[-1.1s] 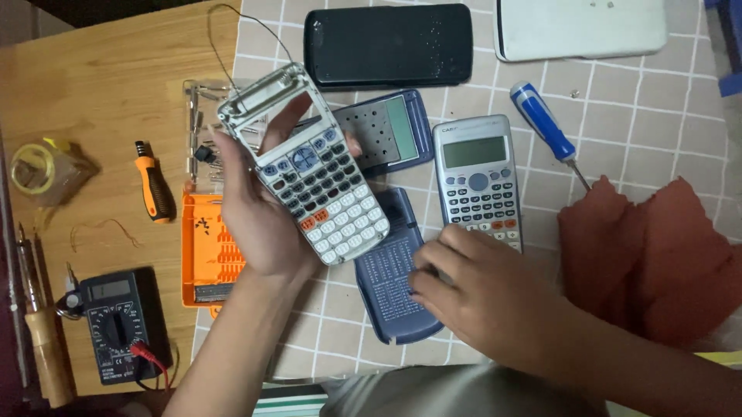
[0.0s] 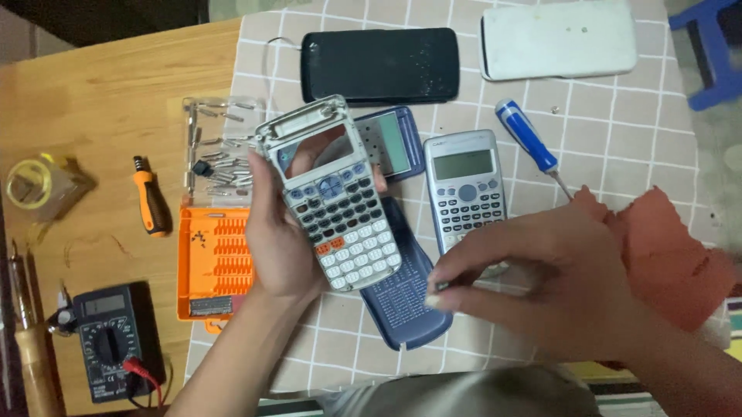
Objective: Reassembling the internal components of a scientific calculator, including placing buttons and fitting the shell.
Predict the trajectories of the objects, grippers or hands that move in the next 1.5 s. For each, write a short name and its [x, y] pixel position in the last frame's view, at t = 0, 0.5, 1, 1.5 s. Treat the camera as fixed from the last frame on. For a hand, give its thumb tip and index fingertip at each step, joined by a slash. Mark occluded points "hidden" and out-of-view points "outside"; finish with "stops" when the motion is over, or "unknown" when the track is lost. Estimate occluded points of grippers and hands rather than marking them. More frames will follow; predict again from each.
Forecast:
calculator front shell with buttons: [329, 195] [335, 192] [342, 191] [362, 201]
small black calculator button: [442, 285] [438, 325] [495, 215] [532, 143]
left hand: [251, 150]/[329, 173] [256, 150]/[358, 135] [263, 146]/[366, 146] [298, 155]/[389, 145]
right hand: [432, 296]/[436, 276] [424, 342]/[422, 307] [480, 210]/[489, 196] [519, 160]/[531, 138]

